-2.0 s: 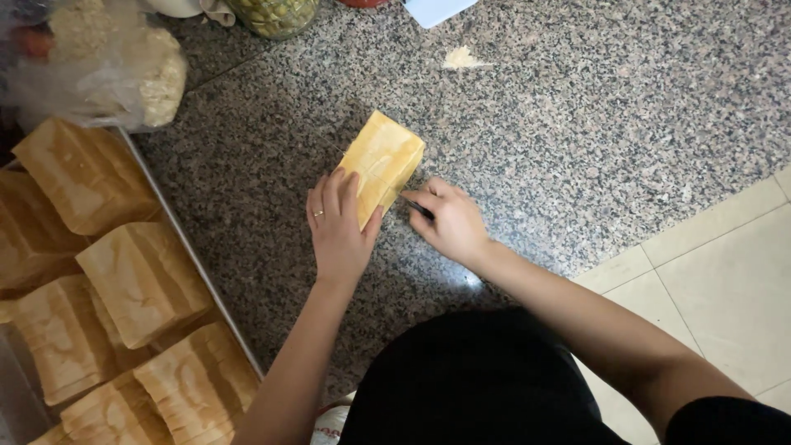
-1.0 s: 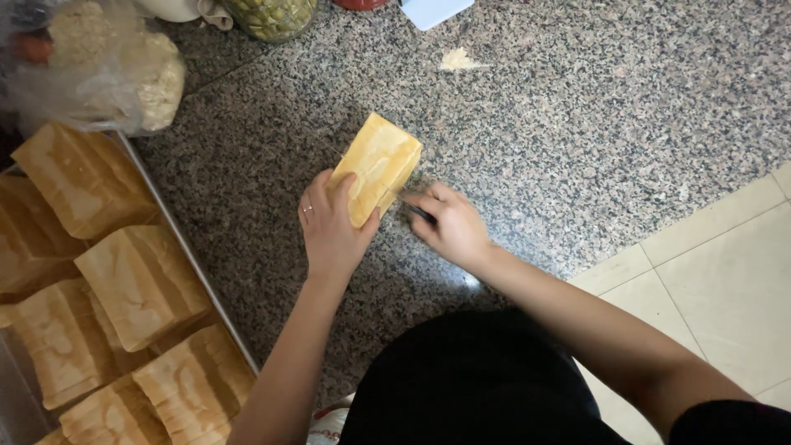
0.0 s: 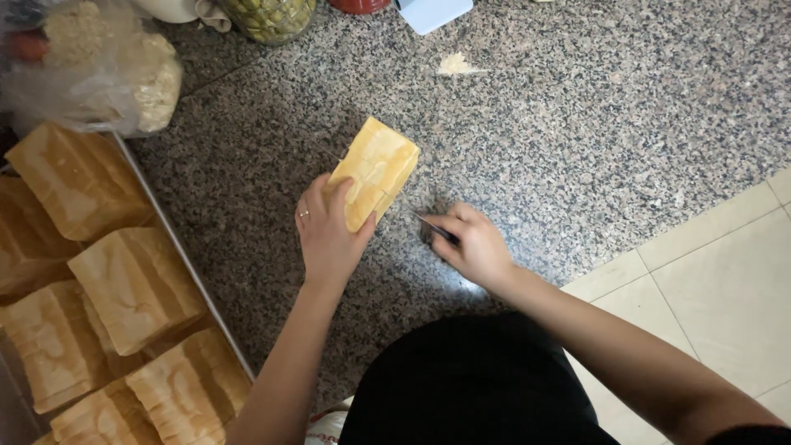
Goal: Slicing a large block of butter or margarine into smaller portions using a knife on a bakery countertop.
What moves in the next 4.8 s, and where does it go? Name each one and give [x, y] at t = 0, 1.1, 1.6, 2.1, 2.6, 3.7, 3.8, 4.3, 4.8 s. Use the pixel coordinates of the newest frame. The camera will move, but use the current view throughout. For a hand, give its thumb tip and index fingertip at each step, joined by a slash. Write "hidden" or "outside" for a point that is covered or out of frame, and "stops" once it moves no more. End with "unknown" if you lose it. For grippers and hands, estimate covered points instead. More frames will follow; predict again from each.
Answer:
long knife with black handle: [408, 210] [439, 227] [381, 191] [434, 225] [388, 194] [426, 222] [434, 228] [377, 190] [432, 225]
right hand: [435, 239]/[428, 223] [469, 260]/[460, 244] [400, 216]/[395, 203] [462, 256]/[453, 240] [409, 221]/[404, 208] [454, 248]/[445, 235] [463, 259]/[454, 243] [402, 215]/[395, 203] [459, 255]/[452, 240]

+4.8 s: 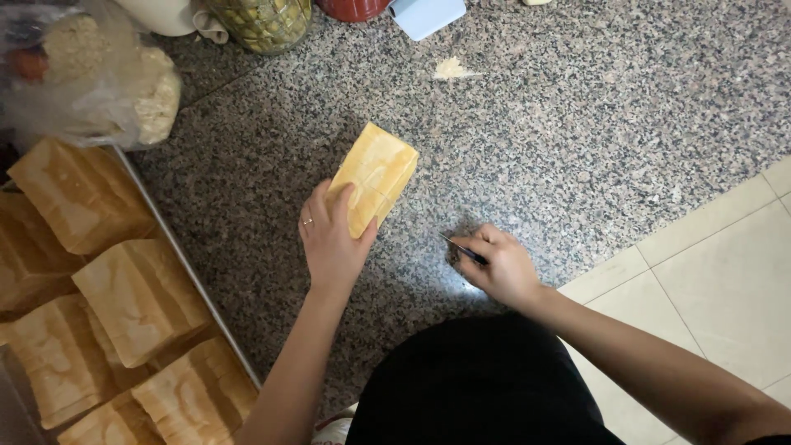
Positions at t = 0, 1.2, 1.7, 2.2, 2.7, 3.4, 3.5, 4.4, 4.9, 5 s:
long knife with black handle: [433, 229] [395, 209] [423, 225] [380, 199] [434, 233] [408, 219] [427, 228] [422, 227] [386, 208] [382, 205]
right hand: [460, 257]/[453, 243] [414, 232]/[407, 218] [452, 252]/[444, 238] [402, 223]/[397, 210] [464, 262]/[456, 247] [434, 244]/[425, 229] [454, 256]/[445, 241] [448, 256]/[441, 241] [406, 228]/[400, 216] [406, 228]/[400, 217]

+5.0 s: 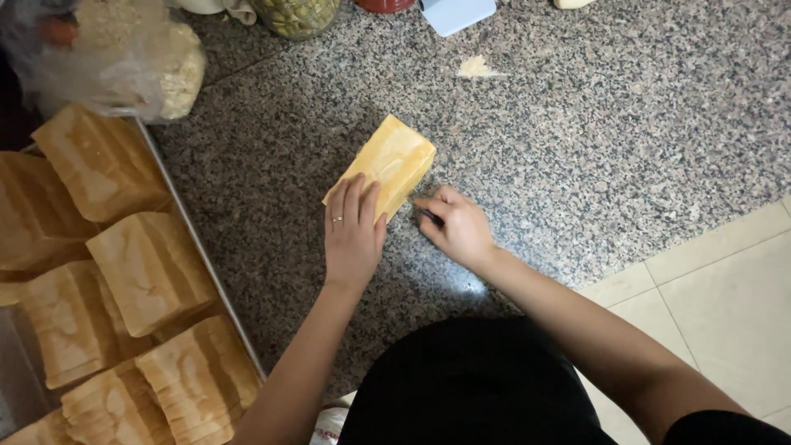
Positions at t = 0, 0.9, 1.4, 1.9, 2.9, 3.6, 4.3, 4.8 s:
long knife with black handle: [400, 194] [404, 196] [444, 226] [416, 208] [434, 217] [397, 194] [400, 192] [450, 227]
right hand: [423, 219]/[417, 207] [426, 222]/[419, 208] [470, 255]/[461, 240] [438, 231]/[431, 217] [458, 243]/[448, 228] [419, 216]/[412, 202] [420, 213]/[412, 202] [477, 254]/[468, 242]

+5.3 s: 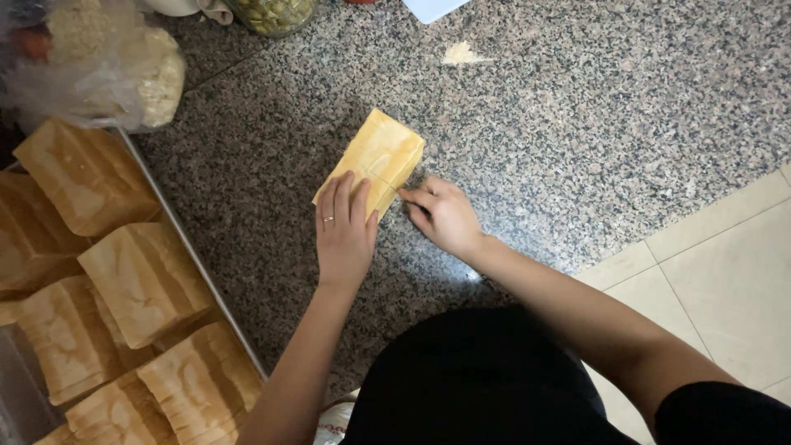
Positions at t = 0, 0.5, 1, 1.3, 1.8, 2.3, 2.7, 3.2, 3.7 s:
long knife with black handle: [386, 184] [431, 214] [401, 196] [435, 214] [403, 196] [485, 216] [557, 129] [552, 110] [541, 122]
left hand: [379, 206]/[366, 179] [376, 209]/[364, 179] [378, 206]/[365, 178] [378, 207]/[365, 178] [379, 207]/[366, 177] [388, 208]/[374, 177] [409, 207]/[372, 180] [407, 216]/[387, 199] [399, 229]/[377, 206]
right hand: [410, 208]/[402, 198] [457, 239]/[449, 227] [424, 217]/[416, 205] [462, 238]/[454, 227] [426, 219]/[420, 207] [511, 250]/[506, 233] [568, 193]/[572, 178] [574, 165]/[580, 152] [567, 178]/[573, 161]

